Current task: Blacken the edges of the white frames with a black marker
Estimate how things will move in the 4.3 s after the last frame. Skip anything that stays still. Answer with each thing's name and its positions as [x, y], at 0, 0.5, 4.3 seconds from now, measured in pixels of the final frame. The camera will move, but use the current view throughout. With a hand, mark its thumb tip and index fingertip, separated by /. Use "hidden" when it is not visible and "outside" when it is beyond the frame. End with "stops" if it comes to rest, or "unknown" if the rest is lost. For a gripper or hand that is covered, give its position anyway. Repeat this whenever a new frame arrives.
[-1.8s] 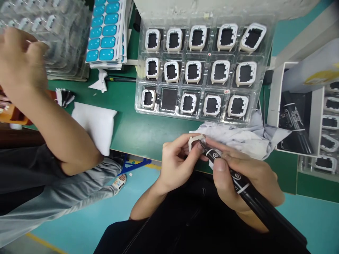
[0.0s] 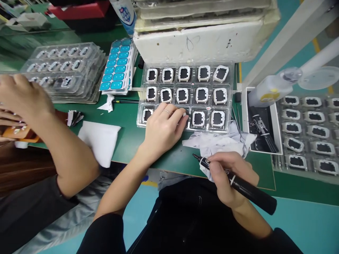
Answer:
black marker: [236, 183] [238, 181] [230, 190]
white watch frame: [184, 118] [180, 118] [190, 150]
left hand: [185, 116]/[185, 115] [184, 119]/[181, 114] [196, 153]/[196, 151]
right hand: [208, 161]/[207, 162] [210, 160]/[216, 161] [200, 160]/[192, 167]

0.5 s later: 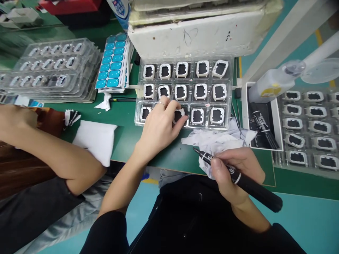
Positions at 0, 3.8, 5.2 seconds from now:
black marker: [238, 179] [230, 188] [228, 182]
white watch frame: [179, 116] [189, 148] [188, 148]
left hand: [183, 116]/[180, 111] [195, 151]/[195, 149] [199, 153]/[195, 151]
right hand: [210, 158]/[216, 159] [199, 158]/[191, 165] [199, 156]/[192, 164]

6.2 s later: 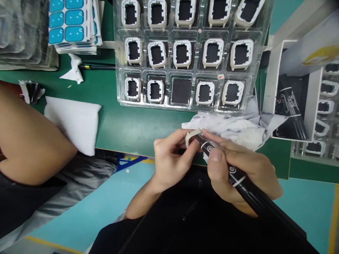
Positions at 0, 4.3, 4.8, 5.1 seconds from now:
black marker: [249, 190] [264, 183] [261, 183] [275, 187]
white watch frame: [193, 138] [182, 98] [181, 95] [181, 94]
white watch frame: [204, 93] [204, 93] [203, 108] [201, 117]
left hand: [202, 140]/[202, 138] [201, 105]/[202, 92] unknown
right hand: [209, 148]/[196, 147] [241, 161]/[253, 173] [241, 161]/[253, 173] [254, 164]/[263, 179]

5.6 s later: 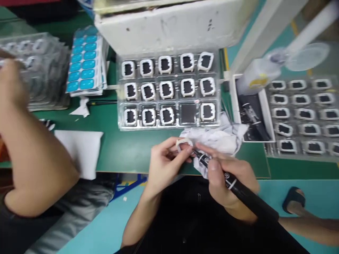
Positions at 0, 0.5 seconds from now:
left hand: [195, 146]/[191, 144] [193, 149]/[192, 156]
right hand: [205, 160]/[209, 178] [199, 159]/[194, 162]

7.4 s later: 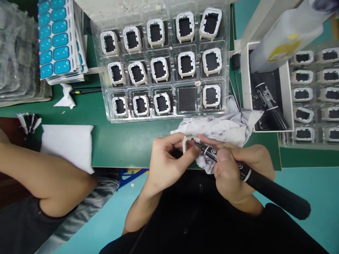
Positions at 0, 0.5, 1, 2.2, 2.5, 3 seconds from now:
black marker: [251, 178] [256, 179] [259, 179] [273, 169] [289, 164] [294, 159]
white watch frame: [191, 144] [194, 146] [195, 90] hidden hidden [192, 86]
left hand: [200, 146]/[190, 158] [212, 154]/[200, 156] [197, 98]/[191, 82] [232, 147]/[261, 133] [239, 137]/[253, 132] [240, 142]/[249, 136]

